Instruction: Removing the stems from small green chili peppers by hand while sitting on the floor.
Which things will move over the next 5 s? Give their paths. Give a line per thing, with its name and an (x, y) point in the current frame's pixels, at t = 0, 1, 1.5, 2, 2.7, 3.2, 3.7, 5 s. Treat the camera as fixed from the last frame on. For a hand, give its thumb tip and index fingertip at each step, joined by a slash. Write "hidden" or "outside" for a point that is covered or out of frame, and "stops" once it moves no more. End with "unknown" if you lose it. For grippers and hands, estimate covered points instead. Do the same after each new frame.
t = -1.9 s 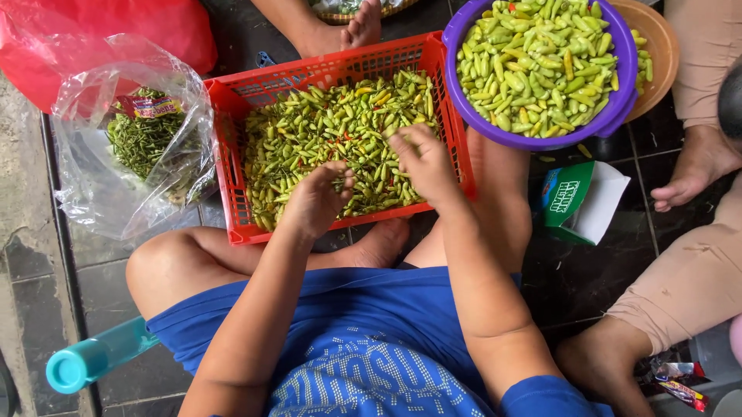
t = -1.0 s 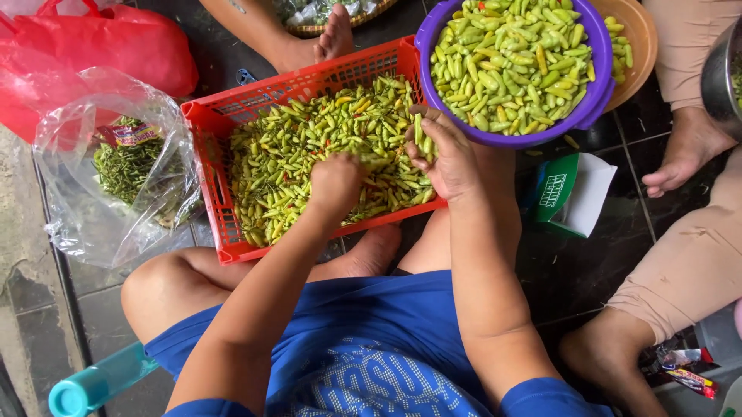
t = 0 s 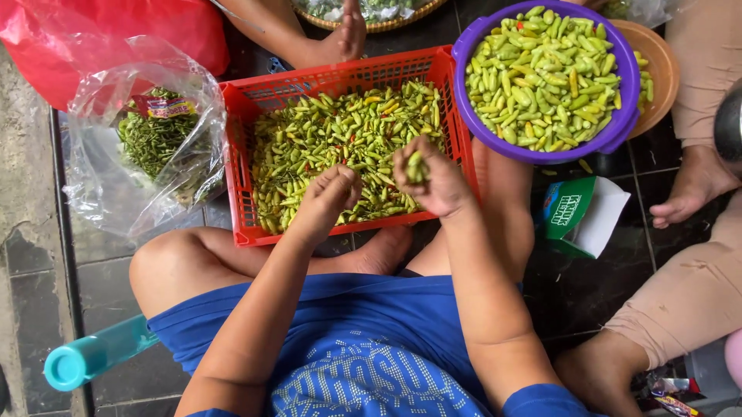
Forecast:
handful of green chili peppers: (415, 168) (395, 180) (396, 168) (391, 180) (364, 193) (377, 193) (369, 202) (374, 204)
left hand: (352, 170)/(359, 186) (354, 184)/(357, 180) (306, 189)/(300, 189) (337, 199)/(328, 197) (333, 181)/(335, 191) (338, 185)/(340, 192) (341, 190)/(343, 200) (338, 196)/(344, 196)
right hand: (421, 136)/(407, 155) (387, 179)/(386, 171) (397, 153)/(388, 151) (386, 159)/(380, 154) (345, 198)/(342, 187) (367, 176)/(351, 165) (353, 187)/(352, 187) (359, 184)/(356, 186)

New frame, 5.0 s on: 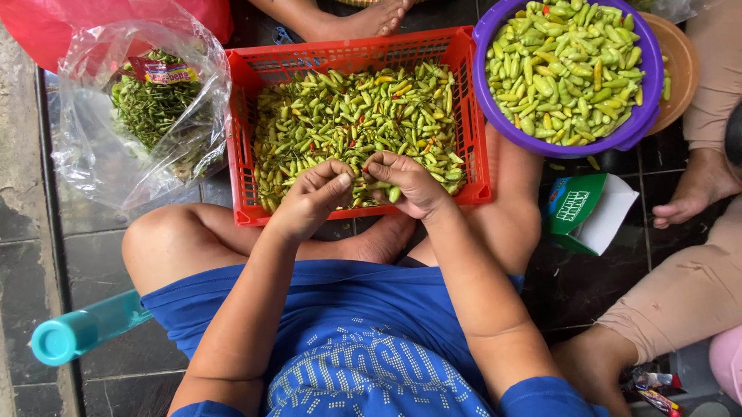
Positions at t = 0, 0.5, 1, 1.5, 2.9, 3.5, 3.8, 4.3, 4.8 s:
handful of green chili peppers: (384, 186) (567, 78) hidden hidden hidden hidden hidden hidden hidden
small bunch of green chili stems: (348, 185) (295, 193) (287, 190) (282, 189) (234, 176) (261, 174) hidden hidden hidden
left hand: (349, 176)/(354, 177) (292, 178)/(294, 181) (283, 174)/(289, 172) (282, 178)/(283, 170) (228, 161)/(227, 155) (260, 160)/(261, 153) (284, 166)/(286, 159) (296, 166)/(303, 163) (299, 168)/(306, 174)
right hand: (369, 164)/(365, 167) (575, 48)/(578, 41) (556, 51)/(569, 40) (526, 53)/(550, 25) (318, 178)/(314, 176) (395, 161)/(391, 148) (395, 112)/(395, 102) (335, 150)/(330, 138) (306, 183)/(303, 169)

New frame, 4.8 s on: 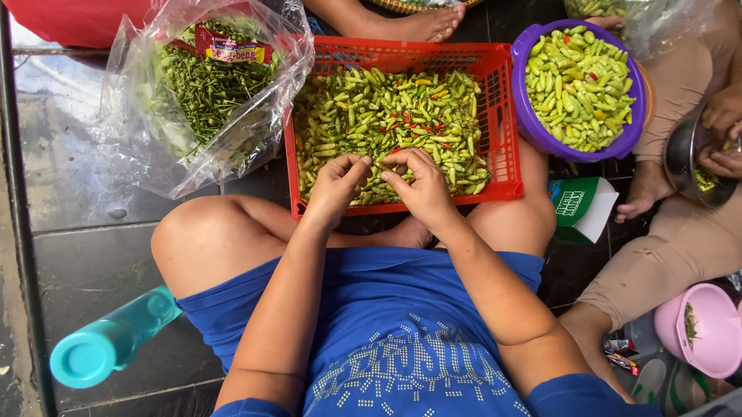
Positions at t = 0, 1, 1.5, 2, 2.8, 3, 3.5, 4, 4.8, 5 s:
handful of green chili peppers: (394, 171) (373, 179) (394, 165) (394, 161) (413, 173) (416, 173) (422, 174) (401, 172) (387, 171) (380, 171)
small bunch of green chili stems: hidden (339, 169) (347, 174) (350, 174) (355, 174) (349, 174) (352, 176) (351, 176) (345, 171) (343, 169)
left hand: (368, 160)/(372, 166) (337, 155)/(340, 153) (350, 157)/(355, 156) (378, 168)/(377, 168) (355, 164)/(362, 162) (350, 160)/(356, 165) (355, 162)/(359, 163) (354, 160)/(357, 160) (365, 159)/(366, 170) (358, 157)/(361, 167)
right hand: (383, 174)/(383, 160) (372, 180)/(364, 176) (386, 165)/(377, 145) (386, 163)/(387, 153) (407, 155)/(401, 154) (390, 192)/(388, 183) (421, 165)/(413, 160) (393, 177)/(394, 168) (373, 170)/(374, 163) (375, 169)/(374, 161)

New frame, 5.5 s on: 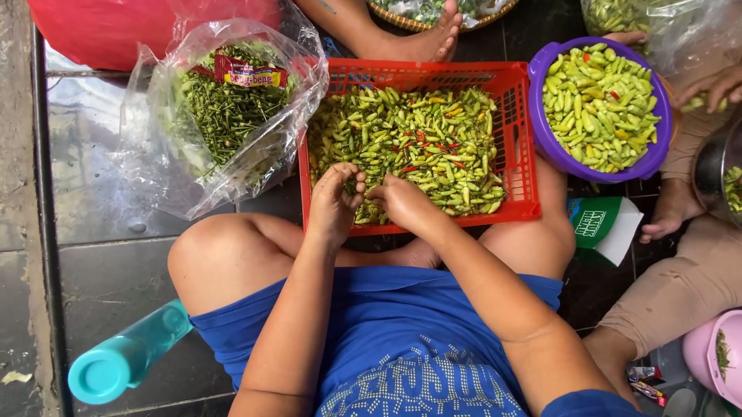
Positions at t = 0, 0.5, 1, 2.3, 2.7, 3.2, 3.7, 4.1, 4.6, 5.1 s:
handful of green chili peppers: (391, 192) (391, 191) (392, 191) hidden (409, 187) (400, 197) (386, 188) (383, 189) (395, 194) (469, 181)
small bunch of green chili stems: (351, 186) hidden hidden (350, 187) hidden hidden hidden hidden hidden (370, 198)
left hand: (348, 170)/(353, 169) (365, 174)/(366, 175) (375, 177)/(374, 190) (350, 175)/(353, 171) (385, 185)/(377, 179) (380, 186)/(381, 195) (368, 173)/(371, 183) (366, 175)/(371, 185) (371, 177)/(375, 187) (371, 183)/(375, 178)
right hand: (374, 203)/(376, 199) (391, 190)/(389, 184) (390, 193)/(386, 185) (377, 207)/(376, 206) (392, 191)/(384, 188) (388, 201)/(388, 197) (380, 193)/(383, 179) (381, 193)/(381, 184) (399, 186)/(389, 193) (469, 160)/(460, 162)

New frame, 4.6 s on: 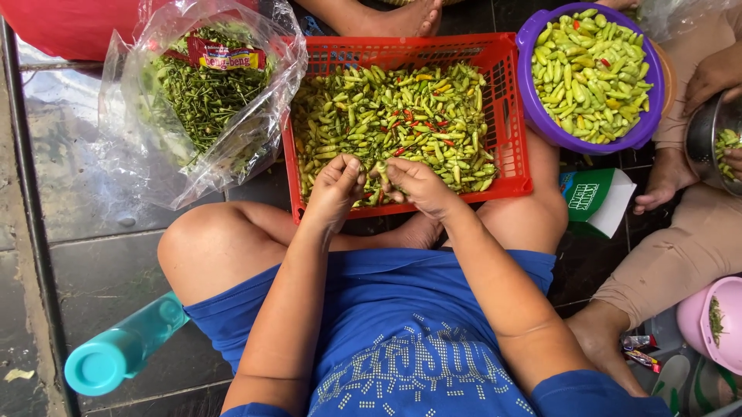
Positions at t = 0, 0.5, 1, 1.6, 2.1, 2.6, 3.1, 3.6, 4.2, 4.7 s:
handful of green chili peppers: (383, 175) (458, 159) (433, 154) (397, 169) (404, 168) (442, 159) (421, 160) (437, 170) (399, 180) (398, 180)
left hand: (358, 159)/(362, 169) (358, 165)/(361, 160) (361, 161)/(367, 158) (384, 178)/(388, 185) (379, 175)/(379, 187) (366, 163)/(372, 170) (363, 166)/(370, 173) (369, 166)/(375, 170) (381, 167)/(377, 175) (376, 167)/(374, 178)
right hand: (386, 167)/(377, 175) (457, 138)/(449, 140) (416, 153)/(421, 150) (393, 164)/(390, 161) (385, 163)/(382, 155) (440, 129)/(437, 143) (417, 172)/(415, 170) (424, 158)/(415, 150) (384, 190)/(385, 178) (384, 188)/(382, 178)

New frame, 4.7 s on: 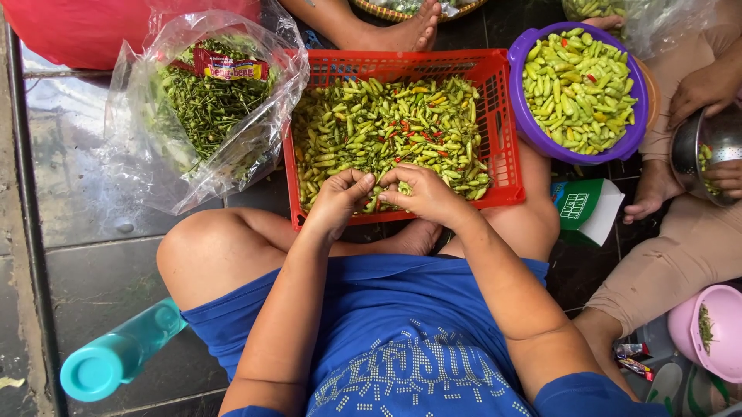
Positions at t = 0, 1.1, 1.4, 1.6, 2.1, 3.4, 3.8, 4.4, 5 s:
handful of green chili peppers: (394, 189) (599, 87) hidden hidden hidden hidden hidden hidden hidden
left hand: (373, 176)/(371, 186) (357, 164)/(350, 178) (358, 164)/(351, 180) (360, 164)/(353, 179) (360, 165)/(354, 179) (228, 96)/(220, 77) (303, 166)/(299, 152) (311, 167)/(317, 159) (314, 165)/(320, 157)
right hand: (381, 196)/(379, 187) (600, 77)/(598, 68) (574, 86)/(578, 68) (569, 101)/(576, 80) (559, 101)/(577, 77) (324, 195)/(305, 163) (325, 197)/(309, 167) (324, 190)/(317, 168) (393, 168)/(375, 148)

